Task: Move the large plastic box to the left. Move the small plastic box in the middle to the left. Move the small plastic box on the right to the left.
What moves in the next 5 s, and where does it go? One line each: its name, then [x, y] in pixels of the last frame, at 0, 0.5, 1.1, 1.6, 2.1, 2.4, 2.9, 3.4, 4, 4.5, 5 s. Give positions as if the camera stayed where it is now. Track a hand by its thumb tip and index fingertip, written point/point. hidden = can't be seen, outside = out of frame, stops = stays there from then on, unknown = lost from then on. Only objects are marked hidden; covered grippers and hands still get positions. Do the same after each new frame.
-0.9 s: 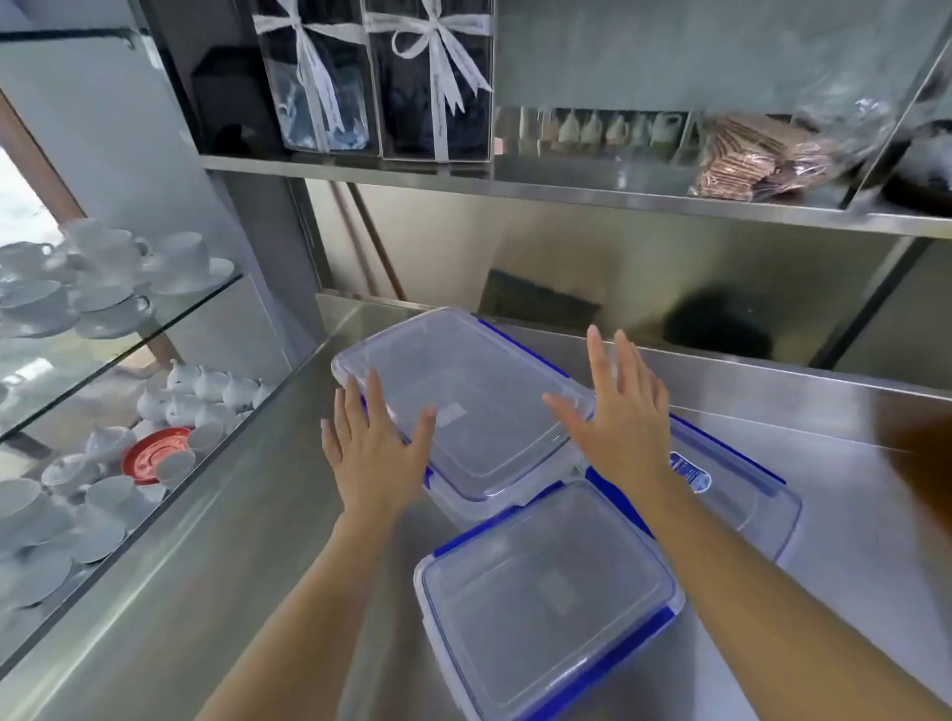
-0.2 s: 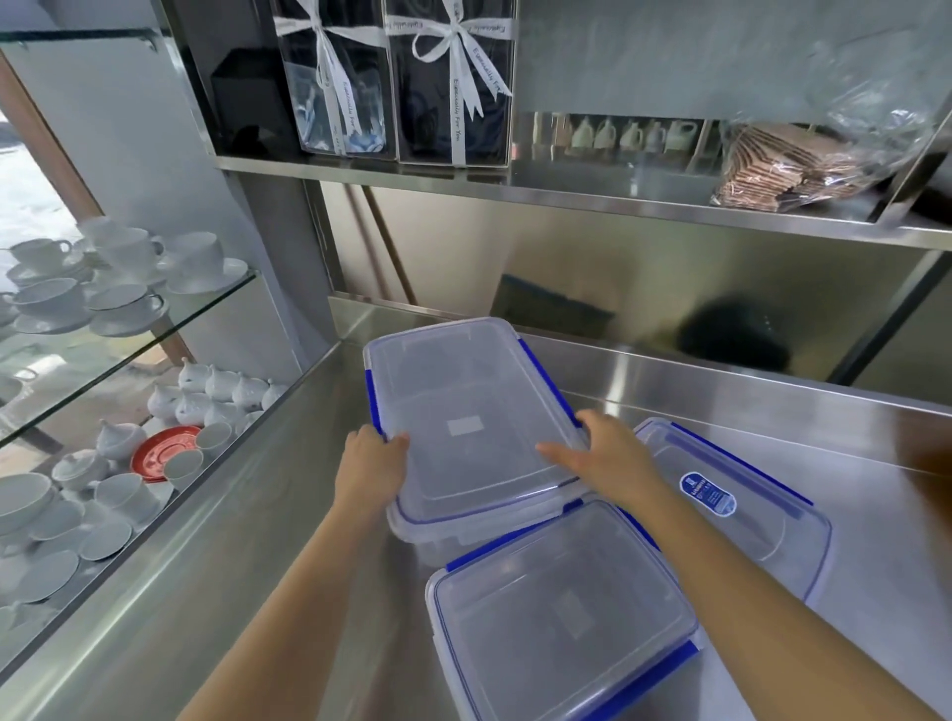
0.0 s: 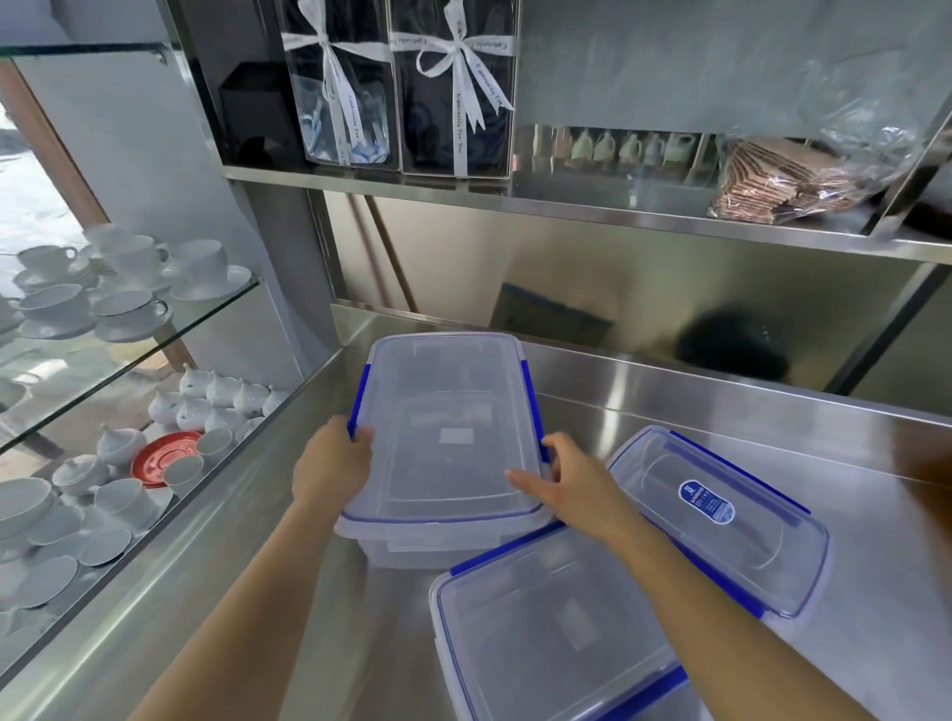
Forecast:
large clear plastic box with blue clips: [446, 437] [425, 431] [401, 413] [388, 411] stops
small clear plastic box with blue clips: [562, 629] [562, 629] [562, 629] [572, 642] [574, 645] [574, 594] [583, 508] [570, 460] [580, 425] [588, 430] [588, 430]
small clear plastic box with blue label: [714, 514] [714, 514] [714, 514] [763, 533] [857, 585] [857, 585] [857, 585] [857, 585] [857, 585] [863, 587] [802, 562]
left hand: [364, 425]/[356, 443] [377, 453]/[320, 428] [366, 420]/[349, 393] [618, 622]/[582, 515] [553, 618]/[518, 513] [526, 566]/[492, 510] [574, 511]/[523, 443] [561, 525]/[552, 449] [580, 483]/[586, 428] [825, 648]/[794, 647] [853, 641]/[694, 496]
right hand: [505, 470]/[531, 447] [464, 533]/[485, 444] [460, 482]/[486, 424] [613, 493]/[625, 480] [579, 548]/[567, 495] [604, 534]/[626, 512] [630, 554]/[682, 573] [580, 550]/[606, 454] [595, 491]/[623, 423] [801, 539]/[818, 512] [805, 548]/[803, 504]

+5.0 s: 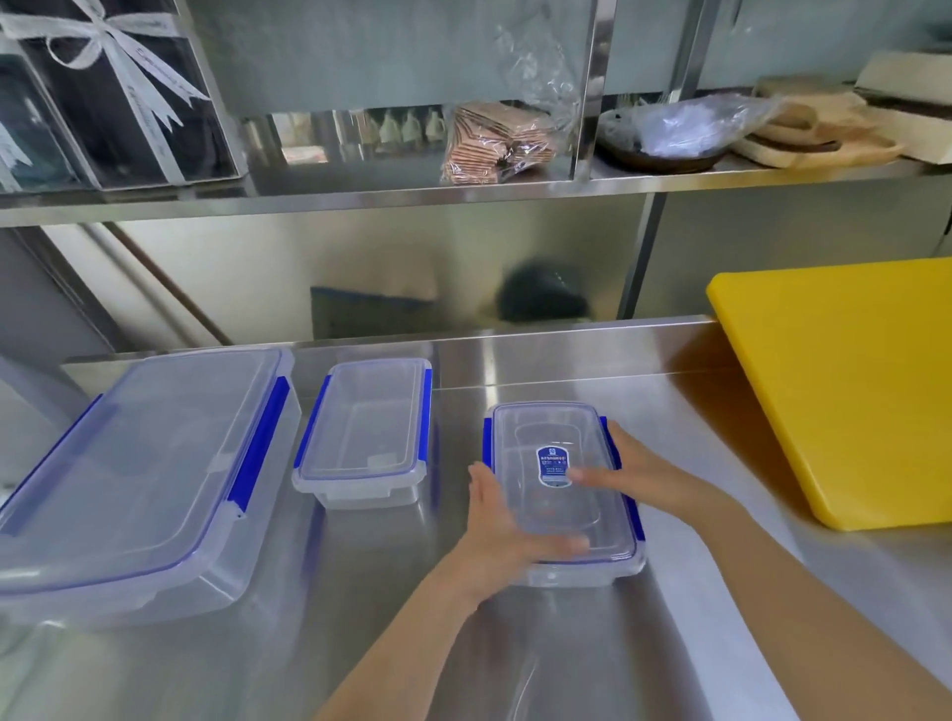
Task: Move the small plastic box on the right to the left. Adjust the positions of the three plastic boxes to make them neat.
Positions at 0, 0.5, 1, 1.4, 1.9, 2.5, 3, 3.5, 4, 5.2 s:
large clear plastic box with blue clips: [141, 476] [141, 476] [141, 476] [141, 476] [141, 476] [141, 476] [141, 476] [141, 476] [198, 471] [251, 467]
small clear plastic box with blue clips: [369, 427] [369, 427] [369, 427] [369, 427] [369, 427] [416, 418] [464, 411] [389, 425] stops
small clear plastic box with blue label: [558, 485] [537, 441] [568, 406] [640, 400] [645, 407] stops
left hand: [594, 540]/[479, 454] [545, 529]/[477, 422] [575, 484]/[526, 406] [662, 470]/[597, 395] [475, 392]/[431, 368] [411, 443]/[392, 431] [456, 431]/[421, 421] [90, 405]/[64, 395] [118, 470]/[69, 465] [176, 459]/[135, 468]
right hand: [562, 471]/[568, 429] [568, 501]/[561, 413] [596, 432]/[604, 396] [678, 409]/[682, 384] [571, 384]/[595, 358] [416, 473]/[452, 407] [470, 468]/[495, 398] [253, 462]/[302, 397] [183, 517]/[233, 446] [268, 484]/[317, 434]

